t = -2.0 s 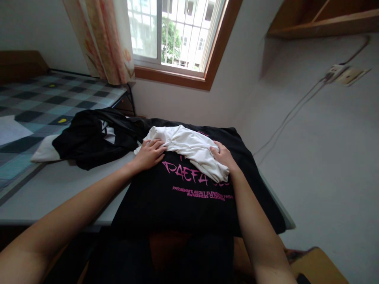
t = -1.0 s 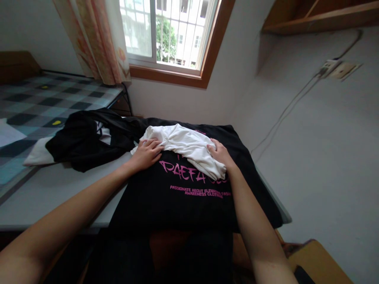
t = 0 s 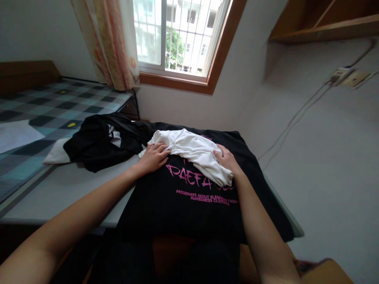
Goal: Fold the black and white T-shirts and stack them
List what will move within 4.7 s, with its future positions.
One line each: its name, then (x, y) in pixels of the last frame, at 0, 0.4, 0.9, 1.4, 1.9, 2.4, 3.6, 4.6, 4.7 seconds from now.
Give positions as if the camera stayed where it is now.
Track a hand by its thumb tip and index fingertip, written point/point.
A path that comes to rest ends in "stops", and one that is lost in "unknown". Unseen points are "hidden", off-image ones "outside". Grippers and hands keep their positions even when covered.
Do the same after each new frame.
white T-shirt: (190, 150) (190, 150) (190, 150) (190, 150) (190, 150) (191, 149) (182, 172) (179, 163) (179, 164)
left hand: (168, 157)/(171, 153) (168, 157)/(171, 153) (168, 157)/(171, 153) (168, 157)/(171, 153) (167, 157)/(173, 148) (167, 157)/(172, 147) (137, 151)/(140, 151) (159, 142)/(163, 139) (163, 146)/(165, 147)
right hand: (213, 151)/(214, 145) (214, 151)/(214, 145) (213, 151)/(214, 145) (214, 150)/(214, 145) (222, 145)/(224, 140) (212, 152)/(214, 145) (240, 186)/(234, 182) (229, 143)/(228, 142) (220, 151)/(218, 148)

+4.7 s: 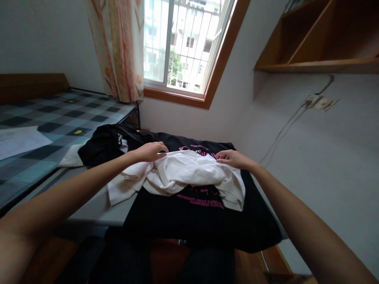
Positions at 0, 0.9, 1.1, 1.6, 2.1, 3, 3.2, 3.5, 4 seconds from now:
white T-shirt: (181, 170) (189, 171) (189, 169) (174, 170) (177, 146) (163, 169) stops
left hand: (166, 154)/(168, 154) (173, 163)/(176, 154) (175, 156)/(174, 156) (149, 142)/(146, 140) (126, 107)/(125, 112) (157, 145)/(158, 139) (158, 155)/(159, 145) (153, 156)/(149, 153) (157, 143)/(154, 140)
right hand: (217, 160)/(214, 157) (236, 136)/(236, 139) (250, 132)/(250, 135) (214, 174)/(211, 166) (265, 123)/(265, 127) (202, 160)/(202, 156) (199, 158)/(197, 157) (216, 160)/(215, 159) (196, 161)/(204, 171)

